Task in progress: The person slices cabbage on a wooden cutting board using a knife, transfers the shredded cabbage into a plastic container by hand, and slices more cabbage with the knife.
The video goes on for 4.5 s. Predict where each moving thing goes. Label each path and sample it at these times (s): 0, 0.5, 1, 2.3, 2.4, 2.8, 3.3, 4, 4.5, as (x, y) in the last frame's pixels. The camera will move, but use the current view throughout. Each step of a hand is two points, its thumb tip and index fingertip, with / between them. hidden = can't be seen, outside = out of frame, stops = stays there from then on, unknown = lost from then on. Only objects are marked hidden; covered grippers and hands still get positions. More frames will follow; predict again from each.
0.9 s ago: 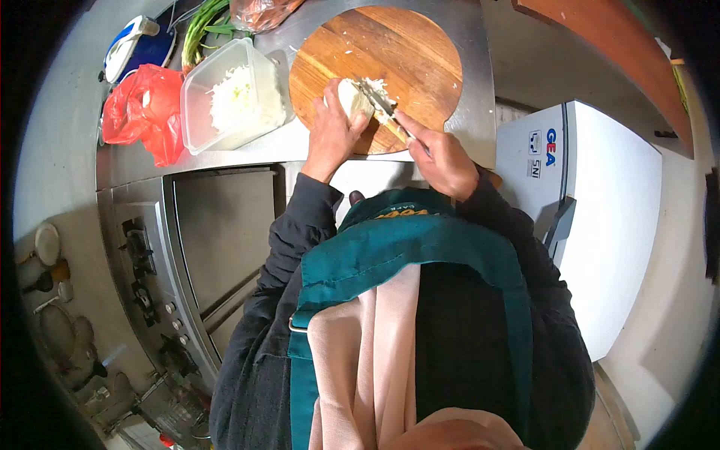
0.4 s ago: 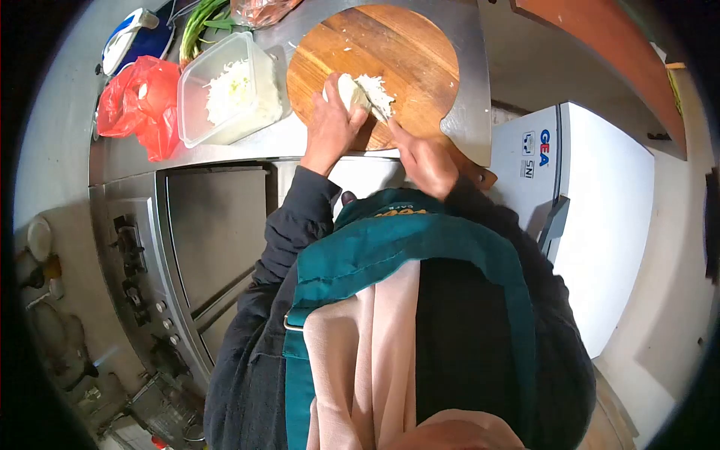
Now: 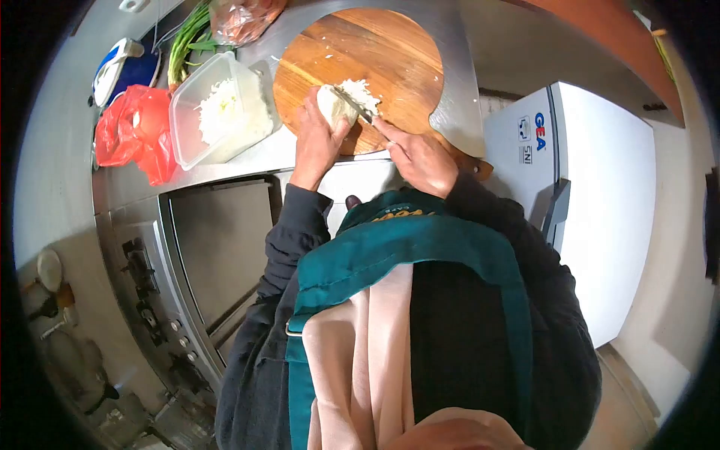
kitchen knife: (363, 114) (361, 114) (370, 107) (344, 105) (347, 108) (346, 108) (354, 108) (349, 107) (349, 115)
left hand: (347, 121)/(318, 88) (347, 118)/(318, 86) (331, 116)/(311, 79) (332, 120)/(310, 86) (329, 119)/(307, 86) (330, 122)/(307, 87) (330, 122)/(305, 88) stops
right hand: (394, 143)/(379, 118) (389, 158)/(379, 124) (406, 139)/(389, 111) (368, 134)/(357, 106) (375, 141)/(363, 112) (372, 140)/(360, 114) (384, 143)/(372, 116) (380, 136)/(367, 111) (379, 156)/(367, 128)

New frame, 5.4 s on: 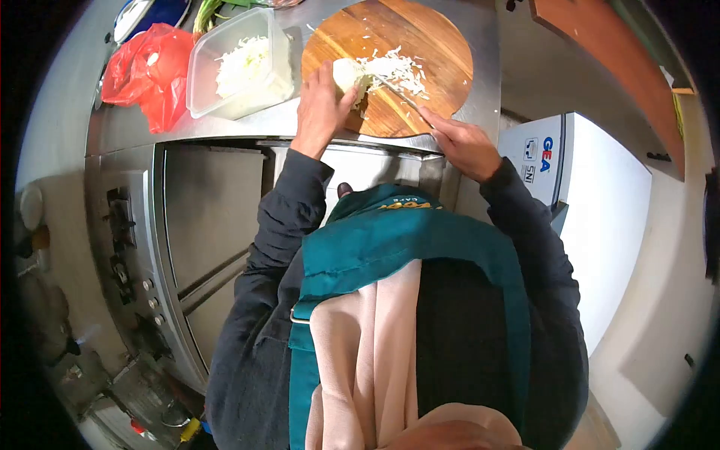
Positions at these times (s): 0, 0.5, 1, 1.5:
kitchen knife: (406, 100) (381, 87) (391, 84) (384, 94)
right hand: (441, 134)/(425, 105) (400, 130)/(392, 96) (411, 126)/(405, 93) (402, 127)/(394, 100)

